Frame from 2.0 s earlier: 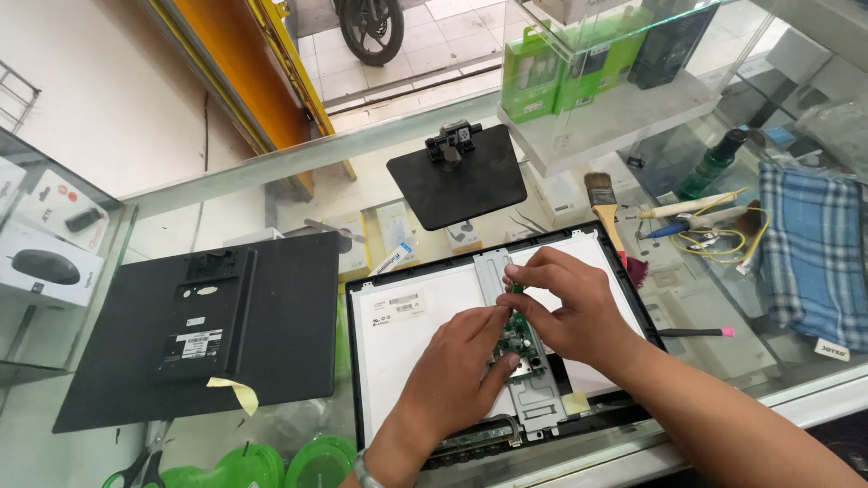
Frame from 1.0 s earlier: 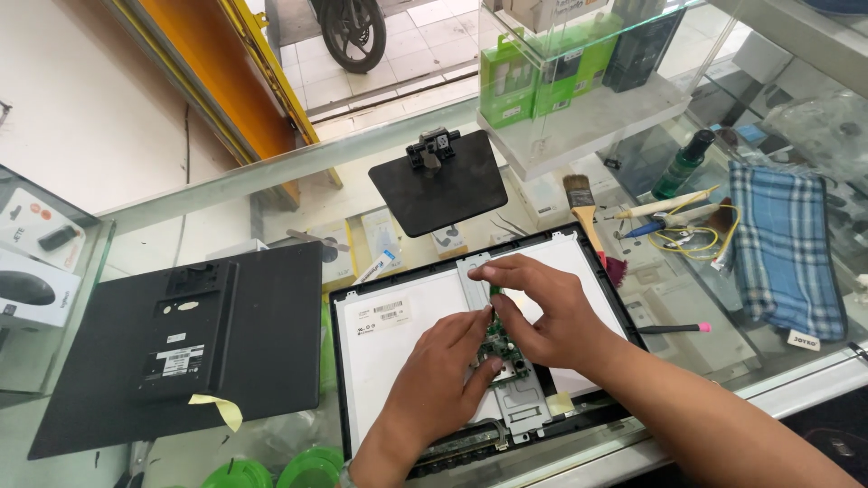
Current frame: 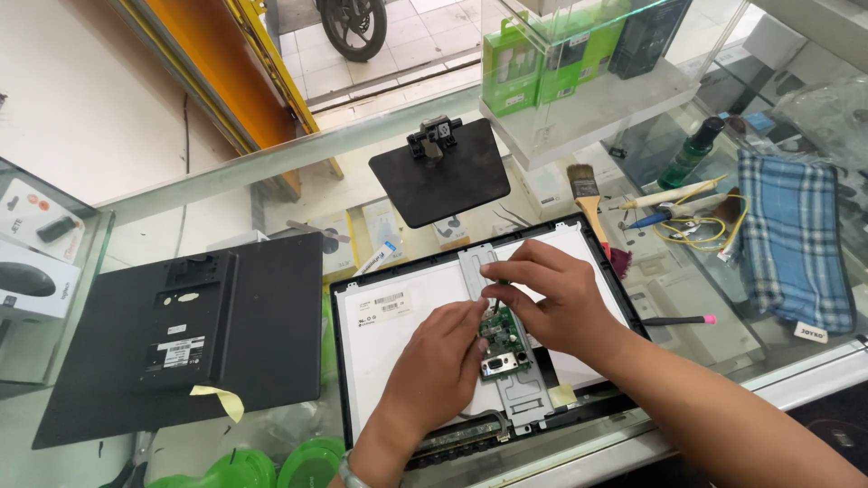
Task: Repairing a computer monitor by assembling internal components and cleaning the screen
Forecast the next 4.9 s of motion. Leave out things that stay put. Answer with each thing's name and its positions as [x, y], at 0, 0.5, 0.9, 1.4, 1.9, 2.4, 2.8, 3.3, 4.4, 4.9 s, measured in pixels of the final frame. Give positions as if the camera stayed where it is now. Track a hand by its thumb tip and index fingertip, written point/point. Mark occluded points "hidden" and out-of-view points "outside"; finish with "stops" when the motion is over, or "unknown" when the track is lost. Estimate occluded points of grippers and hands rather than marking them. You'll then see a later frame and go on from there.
green-handled screwdriver: [500, 285] [503, 279] [496, 284] [491, 294] [493, 294] [492, 293] [494, 283] [496, 280] [534, 243] [530, 275]
left hand: [483, 340]/[487, 302] [458, 330]/[464, 300] [466, 333]/[476, 311] stops
right hand: [489, 285]/[485, 271] [493, 284]/[497, 261] [483, 294]/[483, 260] [494, 292]/[467, 279] [486, 291]/[467, 271] [504, 289]/[467, 280] [498, 278]/[480, 266] [491, 287]/[482, 260] [529, 252]/[538, 218] [502, 281]/[543, 293]

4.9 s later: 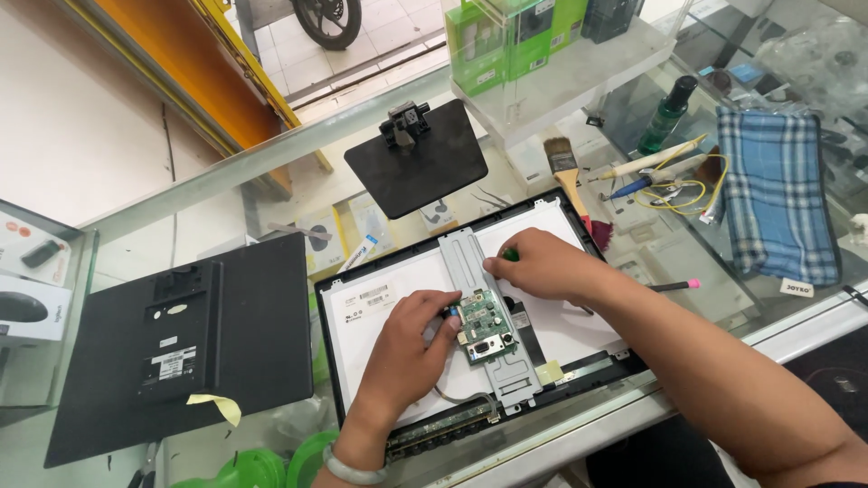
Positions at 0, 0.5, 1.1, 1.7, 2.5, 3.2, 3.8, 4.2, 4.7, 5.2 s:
green-handled screwdriver: [511, 255] [505, 262] [503, 243] [483, 263] [481, 268] [480, 266] [480, 260] [479, 261] [480, 259] [478, 266]
left hand: [455, 320]/[460, 296] [458, 323]/[464, 301] [454, 319]/[456, 295] [488, 387]/[465, 298] [441, 326]/[442, 289] [449, 332]/[451, 307] [454, 332]/[455, 318] stops
right hand: [485, 263]/[525, 272] [490, 276]/[504, 277] [486, 247]/[479, 241] [497, 243]/[476, 241] [494, 251]/[468, 249] [474, 271]/[464, 250] [471, 266]/[465, 239] [470, 267]/[464, 241] [471, 266]/[464, 240] [466, 271]/[464, 247]

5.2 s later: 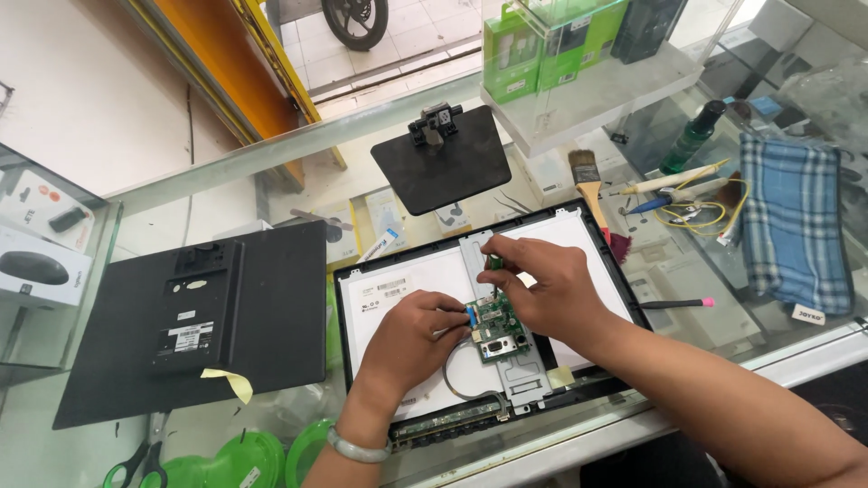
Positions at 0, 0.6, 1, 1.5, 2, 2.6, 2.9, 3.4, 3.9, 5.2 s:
green-handled screwdriver: [496, 266] [496, 266] [484, 269] [482, 264] [483, 272] [483, 280] [487, 274] [490, 264] [486, 266] [492, 257]
right hand: [484, 270]/[485, 246] [480, 278]/[473, 241] [495, 271]/[465, 251] [496, 266]/[462, 249] [491, 276]/[459, 264] [489, 284]/[459, 274] [499, 276]/[466, 265] [499, 264]/[470, 249] [488, 273]/[467, 246] [491, 265]/[479, 239]

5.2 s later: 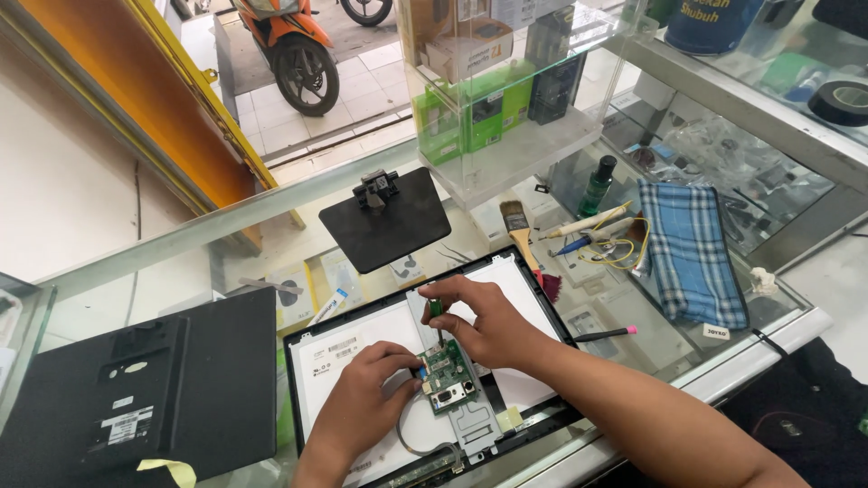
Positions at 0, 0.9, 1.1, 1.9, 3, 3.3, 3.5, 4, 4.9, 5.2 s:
green-handled screwdriver: [435, 310] [431, 313] [435, 313] [435, 314] [513, 244] [499, 268] [495, 269] [501, 258] [542, 191] [517, 214]
open monitor panel with black frame and circuit board: [437, 369] [437, 369] [437, 369] [437, 369] [445, 371] [438, 371] [448, 368] [447, 366] [407, 323] [388, 319]
left hand: [419, 381]/[423, 365] [422, 380]/[425, 365] [423, 381]/[425, 364] [422, 382]/[426, 365] [316, 355]/[280, 361] [317, 360]/[278, 374] [316, 345]/[291, 366] [335, 352]/[289, 361] [231, 333]/[251, 337] [208, 336]/[229, 332]
right hand: [436, 318]/[421, 295] [423, 328]/[441, 320] [432, 327]/[423, 285] [436, 324]/[416, 299] [525, 260]/[502, 231] [516, 279]/[491, 260] [510, 279]/[490, 255] [509, 273]/[492, 251] [547, 203]/[537, 166] [529, 219]/[513, 192]

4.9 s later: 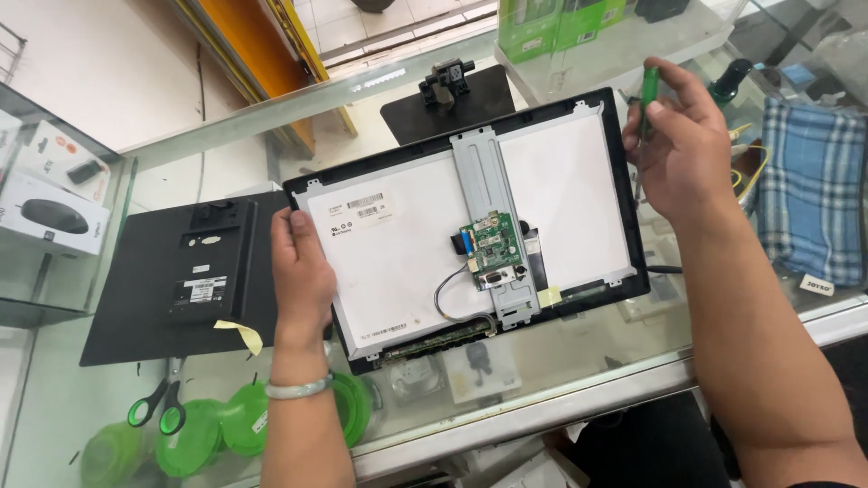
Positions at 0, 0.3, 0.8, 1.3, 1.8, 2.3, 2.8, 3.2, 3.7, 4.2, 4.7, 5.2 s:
green-handled screwdriver: [648, 95] [607, 125] hidden hidden hidden hidden hidden hidden hidden hidden hidden hidden
open monitor panel with black frame and circuit board: [469, 228] [452, 220] [445, 214] [448, 198] [468, 181] [469, 179] [463, 185] [462, 188] [459, 188] [460, 195] stops
left hand: [296, 215]/[313, 223] [275, 214]/[293, 215] [283, 220]/[284, 211] [281, 216]/[264, 181] [334, 237]/[307, 186] [333, 230]/[298, 185] [331, 223]/[307, 192] [328, 225]/[315, 198] [364, 233]/[316, 199] [384, 249]/[322, 202] stops
right hand: [651, 109]/[648, 62] [620, 131]/[607, 97] [578, 146]/[585, 146] [593, 136]/[603, 134] [613, 126]/[628, 127] [614, 125]/[623, 122] [605, 137]/[608, 124] [591, 145]/[592, 127] [586, 144]/[585, 126] [572, 150]/[573, 133] stops

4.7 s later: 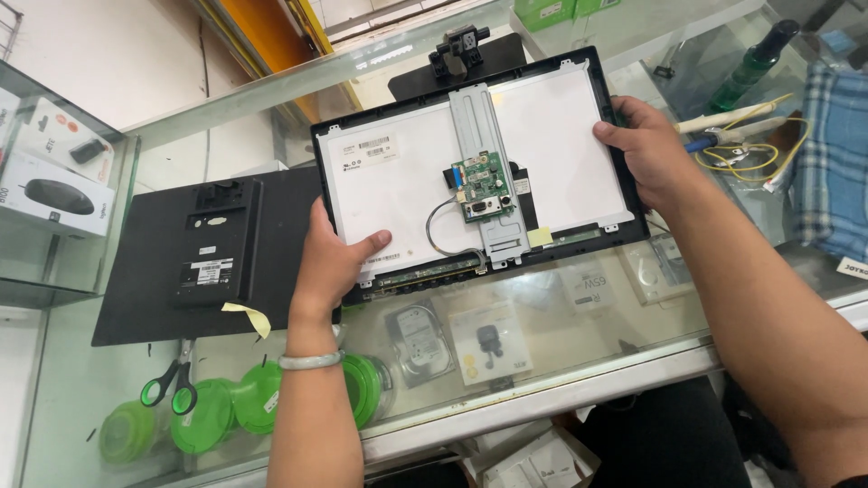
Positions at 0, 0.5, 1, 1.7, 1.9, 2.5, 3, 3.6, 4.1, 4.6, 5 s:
green-handled screwdriver: hidden hidden hidden [505, 229] [502, 241] [528, 199] [510, 212] [499, 242] [599, 127] [640, 120] [648, 119]
open monitor panel with black frame and circuit board: [477, 176] [475, 176] [477, 185] [478, 193] [478, 193] [475, 194] [478, 194] [482, 194] [479, 193] [486, 196] [497, 216]
left hand: [394, 231]/[330, 188] [393, 230]/[332, 184] [394, 233]/[335, 185] [400, 236]/[345, 195] [397, 236]/[343, 195] [399, 235]/[344, 195] [400, 235]/[345, 197] [398, 228]/[347, 199] [379, 209]/[345, 201] [363, 210]/[362, 226] [349, 240]/[344, 273]
right hand: [591, 125]/[593, 110] [588, 126]/[591, 110] [583, 153]/[620, 122] [522, 264]/[516, 265] [529, 270]/[516, 276] [539, 232]/[529, 233] [511, 249]/[512, 243] [522, 261]/[514, 260] [599, 153]/[568, 162] [617, 147]/[634, 166] [635, 150]/[644, 172]

